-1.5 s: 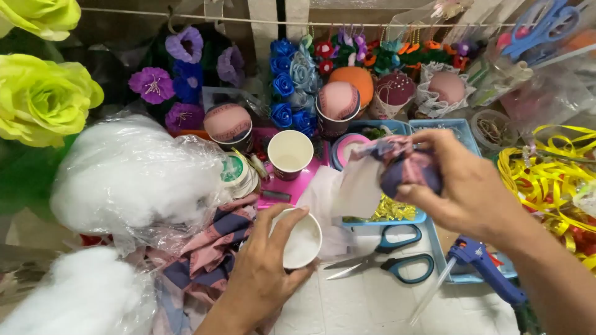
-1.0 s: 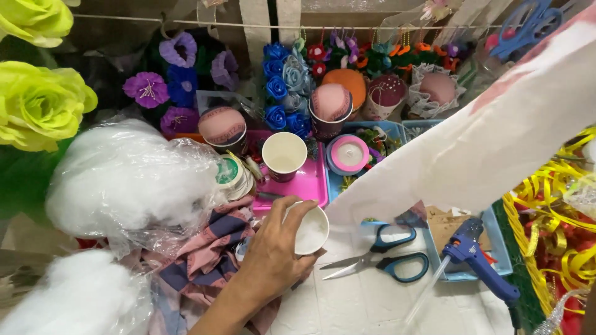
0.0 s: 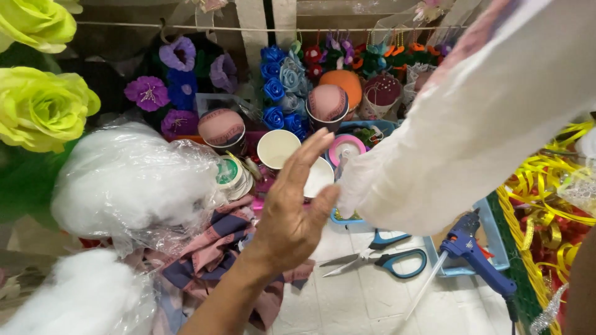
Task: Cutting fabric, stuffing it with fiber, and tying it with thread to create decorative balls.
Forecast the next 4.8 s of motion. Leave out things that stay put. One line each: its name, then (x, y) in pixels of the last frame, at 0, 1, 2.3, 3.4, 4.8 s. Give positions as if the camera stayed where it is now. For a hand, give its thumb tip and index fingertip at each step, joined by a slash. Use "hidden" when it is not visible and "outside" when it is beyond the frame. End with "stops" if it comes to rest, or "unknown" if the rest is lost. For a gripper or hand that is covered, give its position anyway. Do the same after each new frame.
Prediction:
pink and navy stuffed fabric ball: hidden (290, 312) (273, 305) (280, 303) (287, 158)
left hand: (334, 190)/(335, 140) (273, 287)/(304, 261) (260, 260)/(298, 273) (257, 286)/(305, 269) (213, 118)/(327, 65)

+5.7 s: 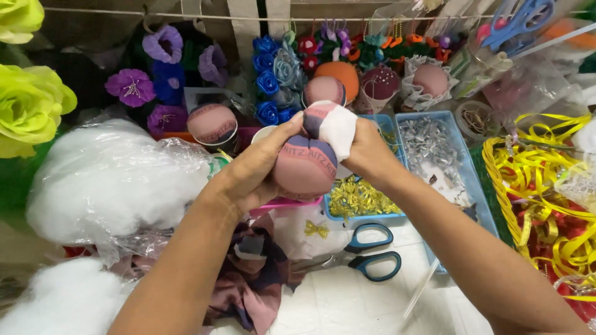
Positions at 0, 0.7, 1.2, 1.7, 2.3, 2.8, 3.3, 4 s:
pink and navy stuffed fabric ball: (304, 167) (278, 160) (284, 165) (284, 209) (270, 229) (267, 226) (289, 222) (292, 209)
black paper cup with white inside: hidden hidden hidden (327, 218) (310, 233) (314, 230) (319, 224) (308, 241)
left hand: (306, 112)/(323, 131) (282, 112)/(297, 138) (286, 120)/(293, 143) (281, 152)/(318, 174) (272, 181)/(293, 199) (265, 179)/(294, 195) (284, 183)/(308, 211) (294, 209)/(289, 209)
right hand: (310, 137)/(304, 120) (350, 182)/(321, 163) (316, 201)/(325, 196) (331, 225)/(323, 225) (339, 246)/(336, 241) (353, 245)/(366, 232) (311, 271)/(321, 245) (334, 236)/(336, 219)

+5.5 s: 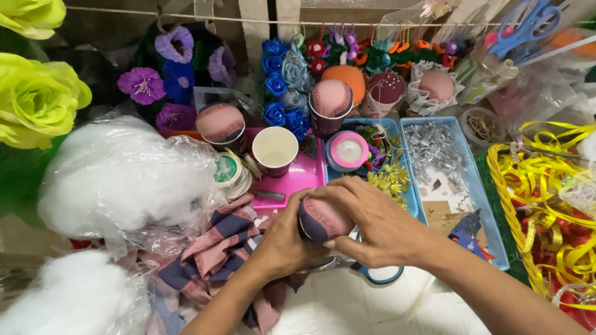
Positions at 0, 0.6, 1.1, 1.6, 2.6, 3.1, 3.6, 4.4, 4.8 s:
pink and navy stuffed fabric ball: (325, 217) (332, 227) (321, 226) (315, 233) (297, 209) (127, 230) (234, 292) (358, 257) (367, 263)
black paper cup with white inside: (305, 233) (318, 245) (311, 232) (307, 233) (297, 236) (205, 238) (304, 302) (345, 282) (346, 275)
scissors with blue and black handles: (356, 262) (356, 262) (356, 262) (356, 262) (347, 261) (401, 262) (321, 256) (211, 247) (211, 247)
left hand: (336, 250)/(316, 192) (348, 250)/(325, 198) (337, 241)/(320, 200) (331, 242)/(310, 192) (322, 233)/(290, 185) (137, 303)/(134, 175) outside/(221, 227) (375, 295)/(349, 225) (369, 289)/(347, 219)
right hand: (334, 242)/(313, 195) (329, 263)/(319, 200) (309, 233)/(317, 216) (301, 249)/(305, 213) (383, 270)/(363, 247) (443, 287)/(421, 254) (246, 254)/(238, 229) (409, 276)/(399, 248) (363, 294)/(357, 237)

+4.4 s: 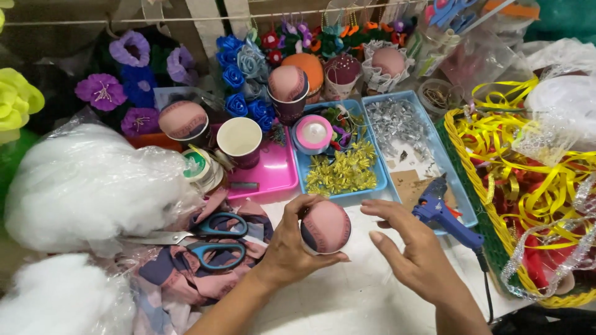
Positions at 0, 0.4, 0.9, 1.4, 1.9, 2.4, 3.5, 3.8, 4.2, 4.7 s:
pink and navy stuffed fabric ball: (326, 226) (334, 230) (326, 229) (325, 224) (318, 221) (317, 215) (317, 214) (313, 207) (313, 212) (314, 214)
black paper cup with white inside: (315, 250) (317, 246) (318, 248) (307, 245) (302, 244) (301, 236) (304, 235) (300, 229) (303, 235) (305, 239)
left hand: (346, 260)/(314, 197) (341, 257)/(313, 194) (340, 251)/(321, 196) (324, 251)/(321, 192) (328, 250)/(313, 195) (319, 241)/(310, 189) (325, 231)/(312, 190) (319, 225)/(306, 185) (328, 240)/(306, 187) (330, 240)/(308, 188)
right hand: (373, 236)/(362, 212) (330, 258)/(319, 206) (324, 243)/(316, 210) (351, 194)/(336, 169) (334, 202)/(324, 195) (316, 189)/(334, 195) (328, 192)/(323, 194) (333, 219)/(310, 186) (326, 224)/(307, 193) (323, 223)/(310, 196)

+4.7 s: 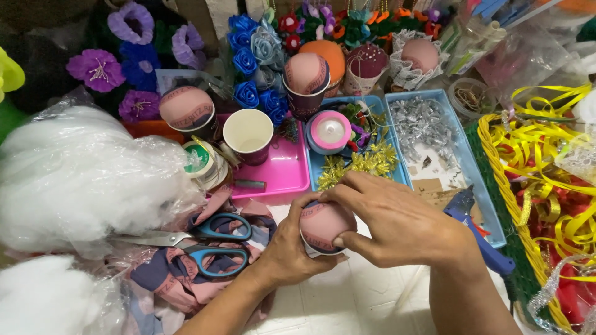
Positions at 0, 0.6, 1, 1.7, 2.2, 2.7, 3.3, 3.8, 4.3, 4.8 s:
left hand: (343, 255)/(322, 194) (341, 255)/(318, 194) (340, 254)/(317, 194) (342, 261)/(318, 195) (342, 261)/(313, 193) (345, 261)/(317, 199) (349, 237)/(312, 192) (346, 239)/(313, 197) (341, 239)/(314, 198) (340, 241)/(315, 200)
right hand: (338, 237)/(324, 205) (353, 232)/(334, 192) (348, 234)/(328, 195) (351, 230)/(336, 184) (445, 132)/(435, 100) (406, 53)/(394, 57) (410, 34)/(389, 38) (365, 51)/(358, 51) (383, 49)/(373, 52) (372, 46)/(372, 51)

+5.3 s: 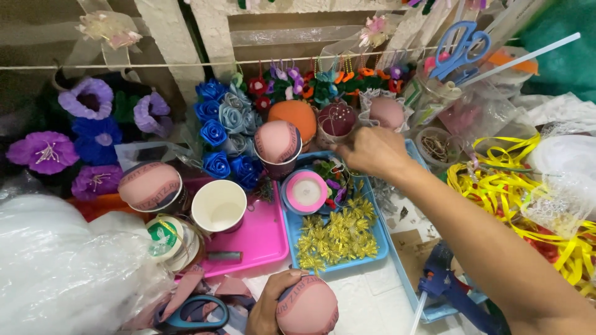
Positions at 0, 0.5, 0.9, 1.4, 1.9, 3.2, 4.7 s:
pink and navy stuffed fabric ball: (306, 306) (307, 306) (306, 306) (307, 306) (306, 307) (307, 305) (321, 334)
needle with pale thread: (333, 138) (351, 104) (362, 82) (396, 98) (332, 119) (328, 119) (326, 121)
left hand: (327, 329)/(297, 275) (327, 327)/(295, 273) (329, 328)/(296, 273) (330, 327)/(295, 273) (329, 325)/(296, 274) (326, 328)/(296, 274) (326, 224)/(315, 184)
right hand: (333, 145)/(351, 161) (362, 104)/(356, 108) (391, 61)/(386, 69) (415, 66)/(416, 78) (343, 125)/(333, 109) (335, 110)/(333, 107) (337, 122)/(340, 124)

